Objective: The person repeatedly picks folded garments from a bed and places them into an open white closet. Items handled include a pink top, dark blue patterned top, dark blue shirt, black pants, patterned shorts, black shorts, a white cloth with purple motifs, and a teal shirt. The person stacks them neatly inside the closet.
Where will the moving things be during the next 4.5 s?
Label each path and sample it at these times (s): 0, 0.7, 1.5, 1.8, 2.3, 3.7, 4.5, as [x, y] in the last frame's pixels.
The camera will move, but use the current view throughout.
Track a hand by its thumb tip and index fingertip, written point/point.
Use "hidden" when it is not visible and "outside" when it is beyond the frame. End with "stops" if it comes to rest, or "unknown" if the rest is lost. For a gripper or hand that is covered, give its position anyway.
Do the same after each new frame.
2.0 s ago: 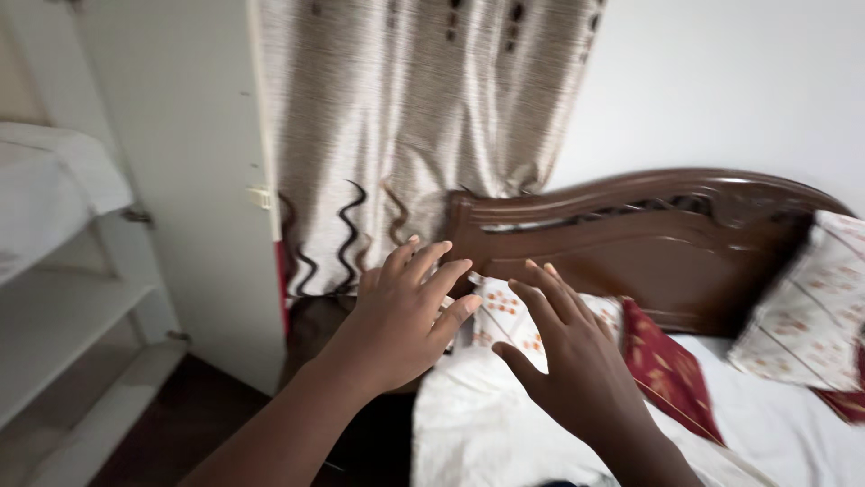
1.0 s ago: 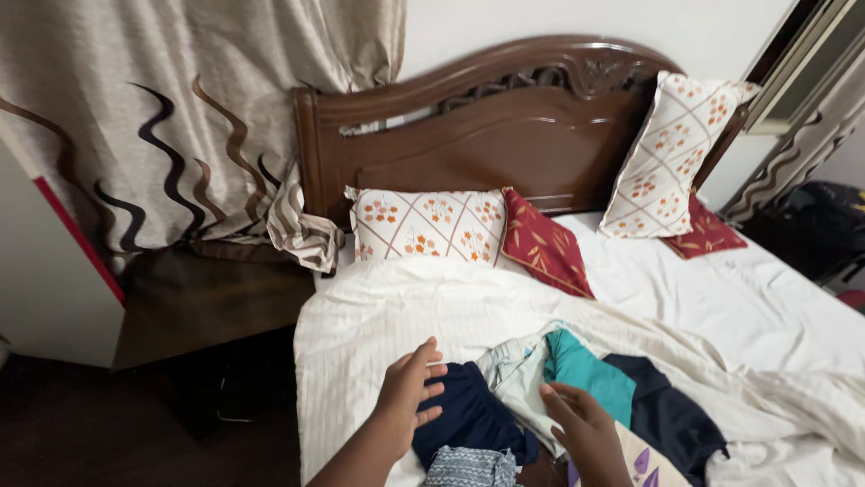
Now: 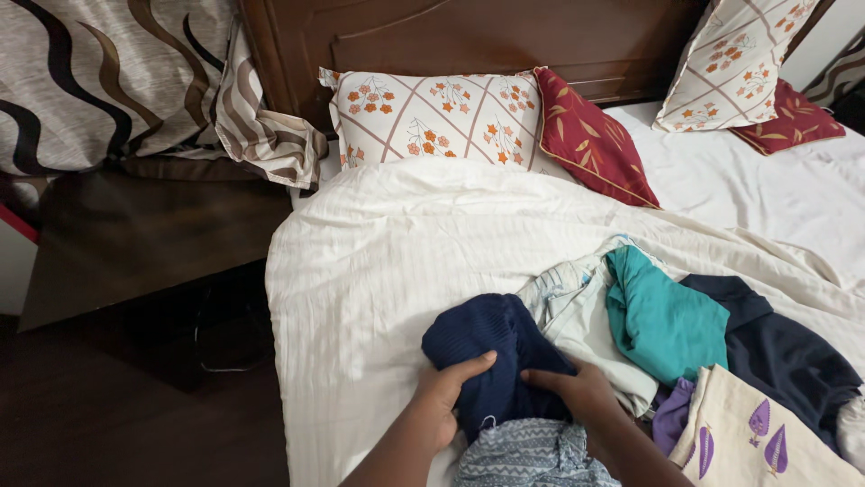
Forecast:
folded navy pleated garment: [495, 360] [195, 65] hidden hidden hidden hidden hidden
left hand: [489, 360]/[476, 357] [144, 100]/[290, 146] unknown
right hand: [530, 376]/[534, 375] [453, 124]/[444, 126] unknown

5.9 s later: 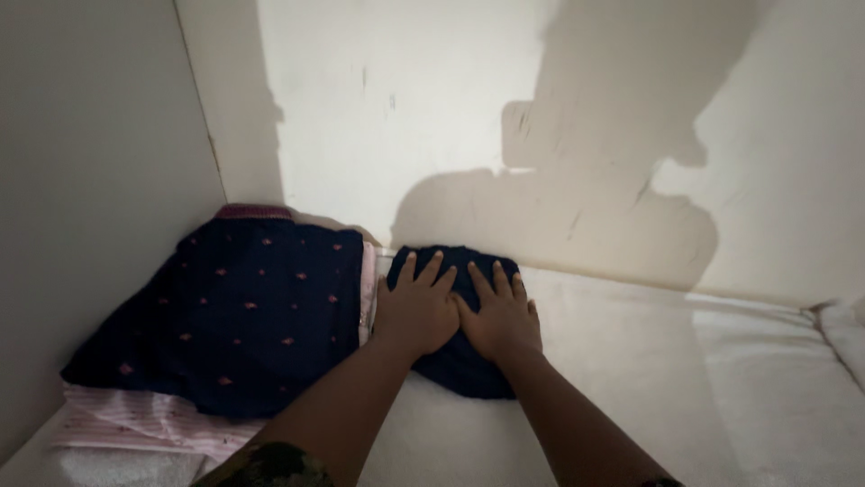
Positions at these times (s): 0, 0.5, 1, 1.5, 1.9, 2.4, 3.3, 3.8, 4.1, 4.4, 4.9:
folded navy pleated garment: [453, 318] [472, 326] [542, 351] [542, 351] [542, 351] [542, 351] hidden hidden hidden hidden hidden
left hand: [451, 300]/[452, 269] [463, 312]/[452, 283] [506, 358]/[468, 289] outside/[821, 427] unknown
right hand: [451, 298]/[474, 264] [477, 331]/[503, 301] [569, 419]/[623, 365] outside unknown

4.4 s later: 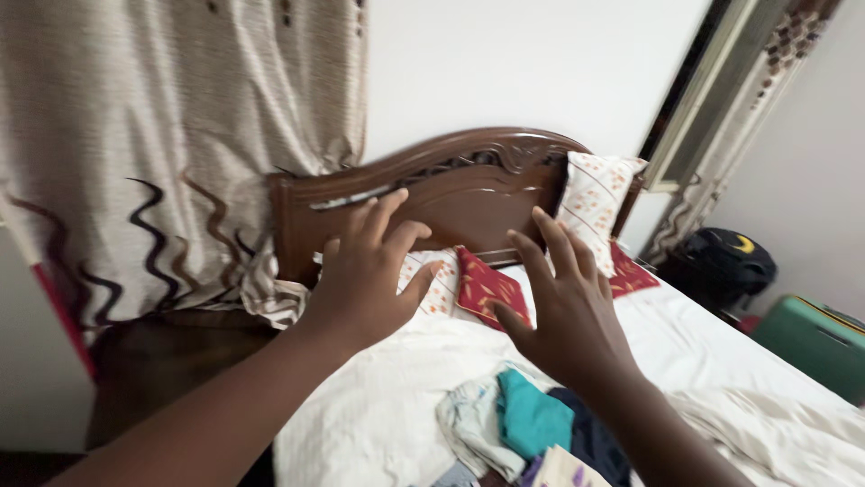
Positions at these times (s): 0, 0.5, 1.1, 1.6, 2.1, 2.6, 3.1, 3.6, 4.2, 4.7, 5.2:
folded black pants: hidden hidden outside outside outside outside [408, 352] [240, 286] [6, 158] outside hidden
left hand: [431, 273]/[423, 235] [528, 360]/[521, 329] [507, 479]/[493, 454] outside outside [478, 483]/[524, 475] [263, 266]/[366, 258] [42, 150]/[190, 179] outside outside unknown
right hand: [495, 310]/[516, 233] [569, 395]/[598, 335] outside/[576, 449] outside outside outside [492, 343]/[459, 335] [341, 241]/[328, 254] [77, 92]/[48, 130] outside unknown

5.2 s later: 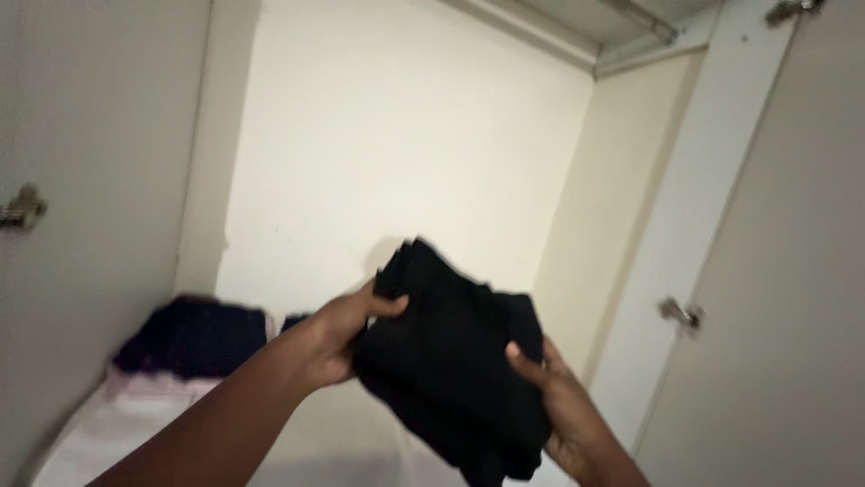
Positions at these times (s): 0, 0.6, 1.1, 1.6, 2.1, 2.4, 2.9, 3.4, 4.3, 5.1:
folded black pants: [453, 363] [339, 287] [312, 323] [314, 340] [314, 328] stops
left hand: [408, 296]/[407, 278] [326, 261]/[319, 264] [291, 310]/[273, 300] [290, 330]/[279, 305] [304, 321]/[302, 315] [299, 324]/[299, 319] [294, 329]/[295, 323] [291, 329]/[289, 321] [355, 322]/[342, 296] [465, 365]/[461, 326]
right hand: [509, 340]/[505, 328] [370, 263]/[368, 273] [341, 314]/[343, 311] [343, 337]/[342, 327] [304, 331]/[311, 319] [303, 331]/[311, 319] [298, 334]/[307, 321] [296, 349]/[310, 327] [361, 335]/[390, 299] [472, 374]/[528, 328]

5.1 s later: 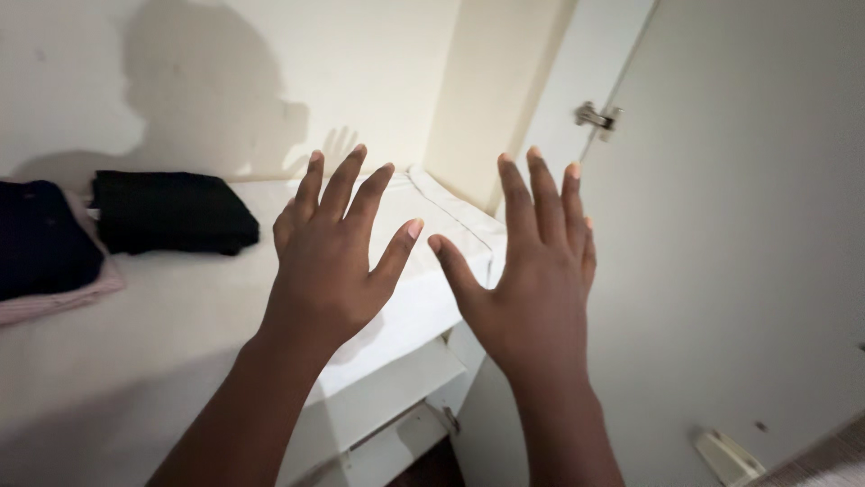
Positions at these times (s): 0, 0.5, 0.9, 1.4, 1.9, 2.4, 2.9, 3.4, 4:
left hand: [414, 228]/[388, 169] [802, 456]/[759, 353] unknown
right hand: [434, 241]/[511, 158] outside unknown

